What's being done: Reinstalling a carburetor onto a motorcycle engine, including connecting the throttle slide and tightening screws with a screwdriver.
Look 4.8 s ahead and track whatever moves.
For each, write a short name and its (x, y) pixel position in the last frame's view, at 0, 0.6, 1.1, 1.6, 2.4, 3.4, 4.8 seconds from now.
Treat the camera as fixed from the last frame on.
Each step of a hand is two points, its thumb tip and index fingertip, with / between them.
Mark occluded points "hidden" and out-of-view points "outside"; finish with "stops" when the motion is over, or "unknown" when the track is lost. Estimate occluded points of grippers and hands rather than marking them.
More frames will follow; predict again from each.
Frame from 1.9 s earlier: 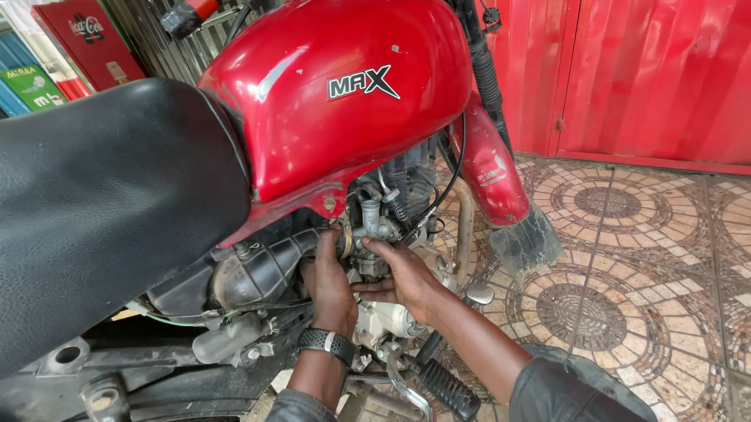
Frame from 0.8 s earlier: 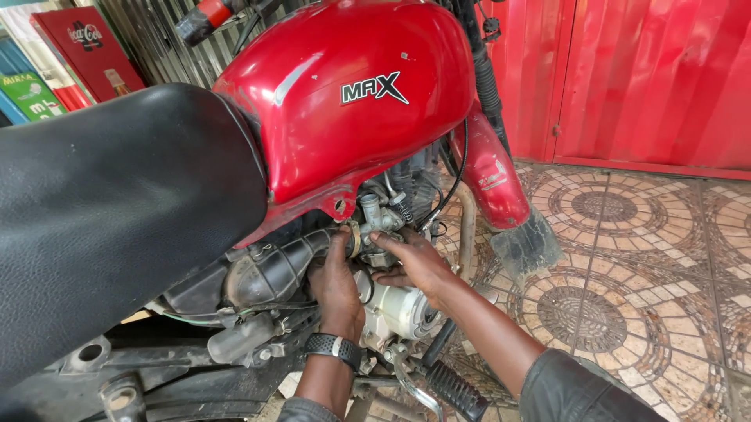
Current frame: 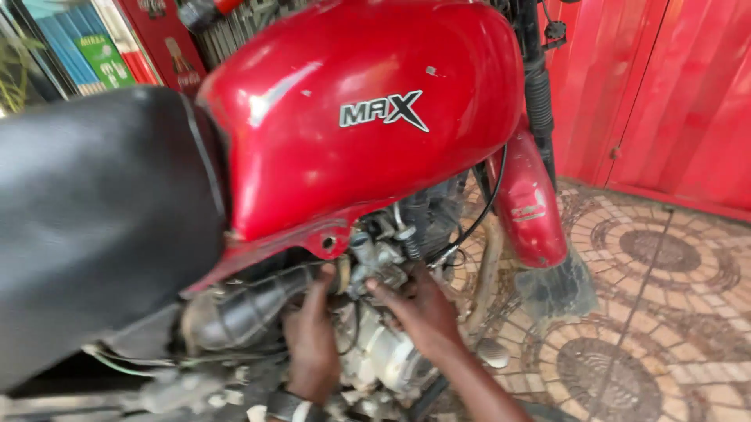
silver metal carburetor: (377, 263) (377, 271) (376, 289) (374, 293) (381, 308) (380, 316) (377, 319)
throttle slide with spring and cap: (410, 243) (410, 243) (410, 243) (410, 243) (410, 243) (401, 233) (390, 238)
left hand: (328, 268)/(329, 267) (325, 255)/(316, 304) (329, 249)/(312, 284) (385, 341)/(326, 294) (404, 324)/(353, 300) (399, 333)/(340, 314) (394, 343)/(345, 320)
right hand: (369, 281)/(390, 282) (372, 282)/(396, 275) (376, 303)/(390, 290) (370, 311)/(380, 281) (433, 256)/(437, 244) (411, 237)/(407, 206) (401, 243)/(401, 223)

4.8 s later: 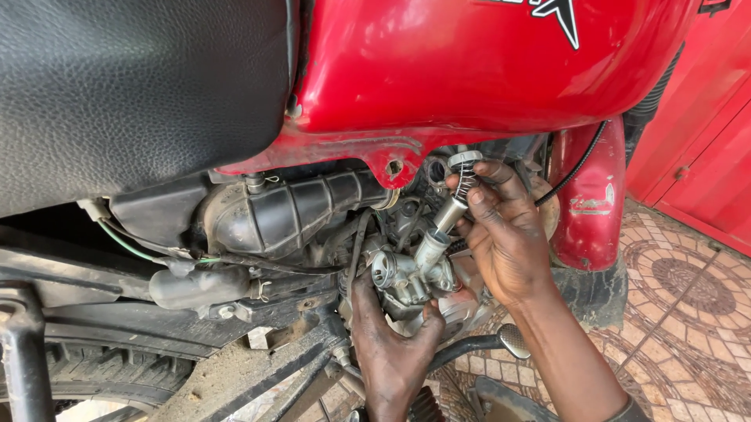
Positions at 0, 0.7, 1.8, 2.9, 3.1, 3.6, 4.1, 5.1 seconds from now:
silver metal carburetor: (414, 275) (414, 262) (418, 253) (418, 246) (415, 242) (433, 236) (440, 228) (445, 228)
throttle slide with spring and cap: (460, 188) (443, 185) (444, 186) (442, 181) (438, 177) (451, 174) (458, 171) (460, 172)
left hand: (428, 307)/(376, 267) (431, 289)/(374, 254) (435, 281)/(382, 252) (429, 272)/(381, 248) (426, 266)/(378, 243) (451, 260)/(399, 242) (460, 254)/(410, 238) (462, 249)/(411, 231)
right hand: (473, 196)/(478, 173) (454, 205)/(458, 176) (455, 197)/(457, 180) (462, 177)/(467, 178) (454, 176)/(451, 158) (461, 156)/(459, 163) (475, 158)/(448, 158) (477, 160)/(451, 159)

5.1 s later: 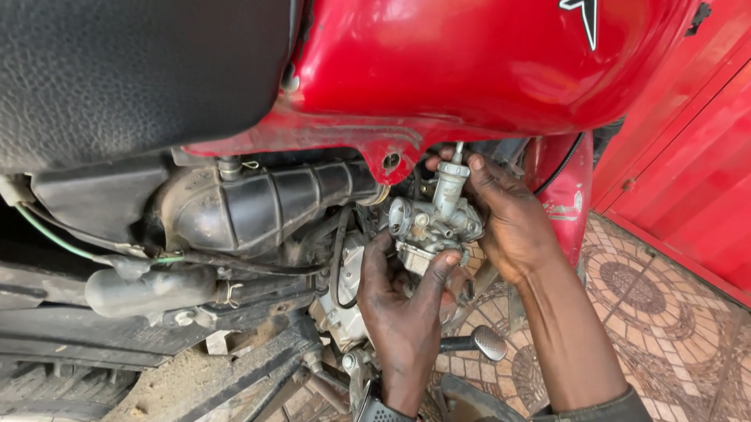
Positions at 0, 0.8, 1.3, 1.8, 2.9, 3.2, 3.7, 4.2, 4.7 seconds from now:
throttle slide with spring and cap: (453, 171) (451, 180) (452, 184) (458, 185) stops
left hand: (452, 252)/(395, 230) (453, 263)/(384, 234) (459, 266)/(392, 239) stops
right hand: (473, 159)/(443, 157) (454, 177)/(453, 166) (444, 169)/(457, 163) (457, 169)/(449, 162) (476, 166)/(455, 157) (482, 171)/(455, 160) (483, 171)/(456, 159) (479, 172)/(457, 163) (474, 171)/(457, 161)

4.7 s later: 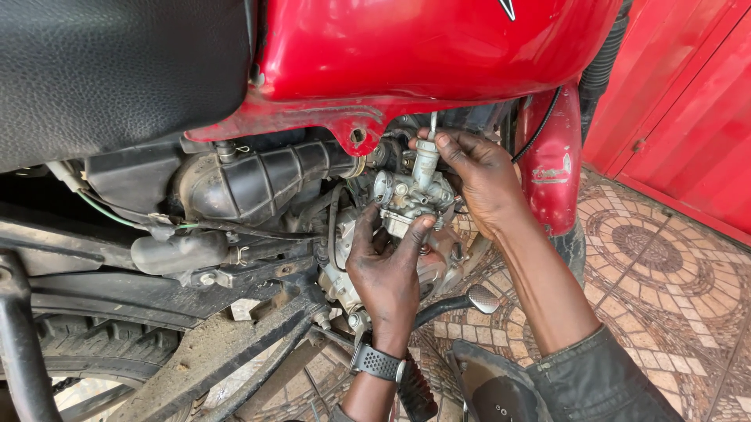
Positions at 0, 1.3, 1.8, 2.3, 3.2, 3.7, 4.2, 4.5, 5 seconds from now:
right hand: (437, 135)/(424, 129) (441, 138)/(418, 131) (437, 135)/(428, 132) (412, 137)/(422, 135) (409, 139)/(413, 139) (418, 145)/(427, 140) (418, 141)/(423, 139) (428, 134)/(418, 136) (425, 138)/(421, 134)

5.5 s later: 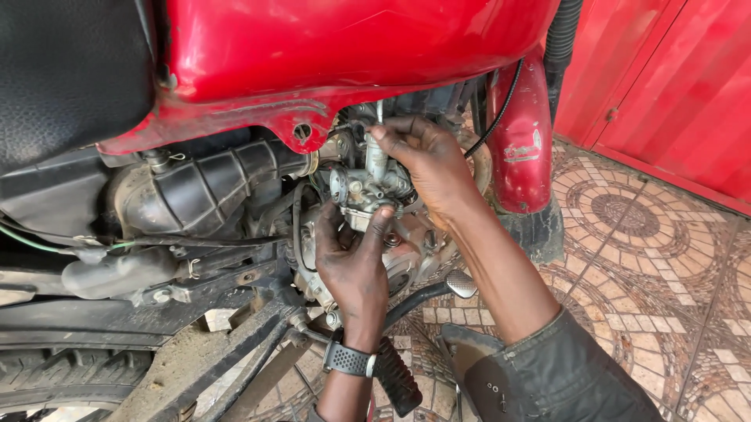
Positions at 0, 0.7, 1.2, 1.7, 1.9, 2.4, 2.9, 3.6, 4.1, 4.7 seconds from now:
silver metal carburetor: (367, 191) (359, 187) (360, 189) (358, 191) (357, 191) (355, 194) (350, 191) (351, 196) (359, 204) (358, 195)
throttle slide with spring and cap: (377, 138) (369, 138) (371, 137) (368, 143) (366, 144) (371, 145) (362, 141) (363, 148) (363, 145) (355, 138)
left hand: (385, 209)/(341, 199) (374, 207)/(322, 198) (367, 216)/(326, 199) (374, 210)/(330, 191) (374, 210)/(328, 195) (372, 211)/(322, 192) (360, 201)/(309, 193) (373, 216)/(325, 200) (334, 188)/(309, 181) (303, 163)/(287, 181)
right hand: (376, 129)/(374, 124) (370, 123)/(360, 108) (371, 126)/(376, 111) (359, 140)/(359, 119) (357, 136)/(363, 117) (367, 143)/(367, 119) (355, 141)/(352, 117) (393, 128)/(401, 108) (377, 184)/(380, 202) (368, 174)/(376, 184)

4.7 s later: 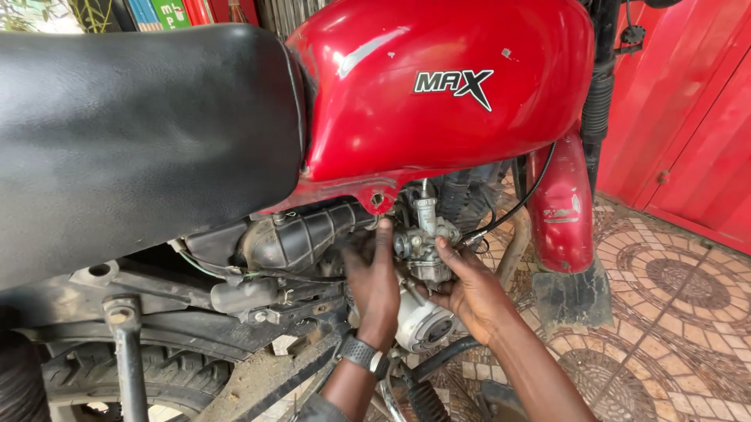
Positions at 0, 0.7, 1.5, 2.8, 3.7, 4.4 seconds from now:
silver metal carburetor: (425, 246) (421, 239) (419, 233) (412, 236) (409, 230) (411, 216)
throttle slide with spring and cap: (425, 203) (420, 200) (418, 196) (423, 201) (411, 191) (419, 193)
left hand: (386, 220)/(367, 232) (367, 206)/(365, 218) (363, 207)/(358, 217) (360, 214)/(366, 235) (365, 212)/(377, 221) (368, 215)/(380, 205)
right hand: (436, 232)/(437, 238) (411, 261)/(435, 237) (399, 251)/(414, 229) (387, 253)/(396, 253) (381, 247)/(387, 235) (392, 244)/(381, 242)

